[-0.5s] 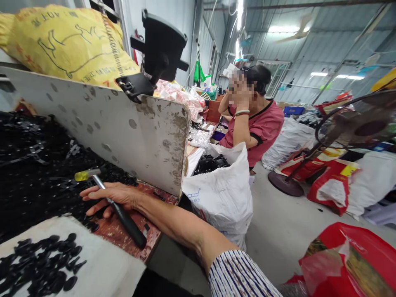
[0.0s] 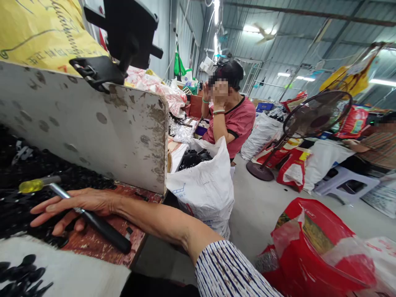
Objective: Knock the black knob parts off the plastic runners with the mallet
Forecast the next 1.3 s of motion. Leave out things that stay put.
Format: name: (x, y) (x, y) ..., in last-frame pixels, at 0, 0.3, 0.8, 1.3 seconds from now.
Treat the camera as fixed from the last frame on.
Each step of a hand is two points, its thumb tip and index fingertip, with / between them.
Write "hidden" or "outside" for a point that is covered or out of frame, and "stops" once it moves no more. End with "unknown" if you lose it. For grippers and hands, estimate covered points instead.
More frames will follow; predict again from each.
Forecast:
mallet with yellow tip and black handle: (84, 212) (83, 222) (103, 213) (90, 239)
right hand: (42, 213)/(33, 212) (33, 226)/(20, 230) (62, 197)/(60, 200) (33, 230)/(39, 226)

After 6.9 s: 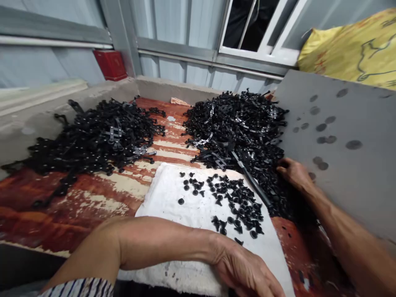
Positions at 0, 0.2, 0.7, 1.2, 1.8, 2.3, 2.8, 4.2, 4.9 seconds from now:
black plastic runner strip: hidden outside outside outside outside (149, 282) (142, 272) (149, 253) (141, 251)
bunch of small black knobs: (236, 202) (236, 202) (236, 202) (224, 206) (224, 196) (231, 209) (231, 205) stops
right hand: (273, 166)/(274, 163) (280, 160)/(280, 160) (244, 174)/(243, 173) (217, 201)/(210, 198) (219, 219)/(211, 195) (198, 251)/(183, 223) (192, 263)/(180, 229) (207, 248)/(195, 218) (193, 246)/(183, 218)

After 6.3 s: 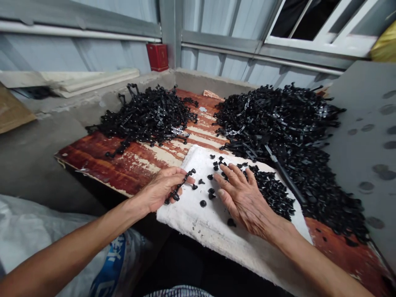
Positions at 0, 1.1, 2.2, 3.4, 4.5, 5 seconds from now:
bunch of small black knobs: (260, 188) (256, 187) (256, 191) (262, 187) (260, 189) (229, 174)
right hand: (220, 189)/(214, 176) (215, 172)/(211, 167) (231, 177)/(220, 171) (230, 203)/(213, 193) (218, 199)/(210, 191) unknown

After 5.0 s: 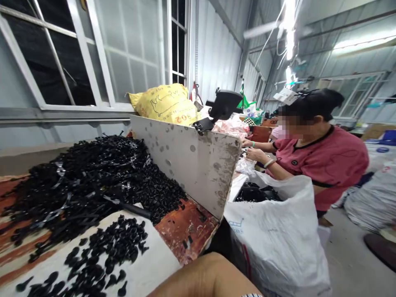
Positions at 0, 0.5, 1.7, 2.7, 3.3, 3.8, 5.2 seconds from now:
bunch of small black knobs: (102, 256) (123, 247) (136, 253) (141, 248) (139, 250) (141, 249) (139, 252)

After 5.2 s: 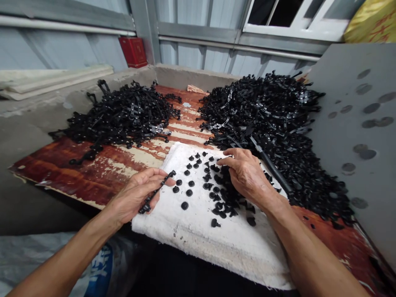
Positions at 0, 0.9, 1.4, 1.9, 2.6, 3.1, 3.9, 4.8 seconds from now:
right hand: (231, 167)/(214, 166) (222, 171)/(205, 170) (223, 168)/(204, 161) (223, 172)/(206, 175) (221, 176)/(201, 173) (221, 175)/(206, 175) (221, 178)/(210, 182) (213, 185)/(207, 184)

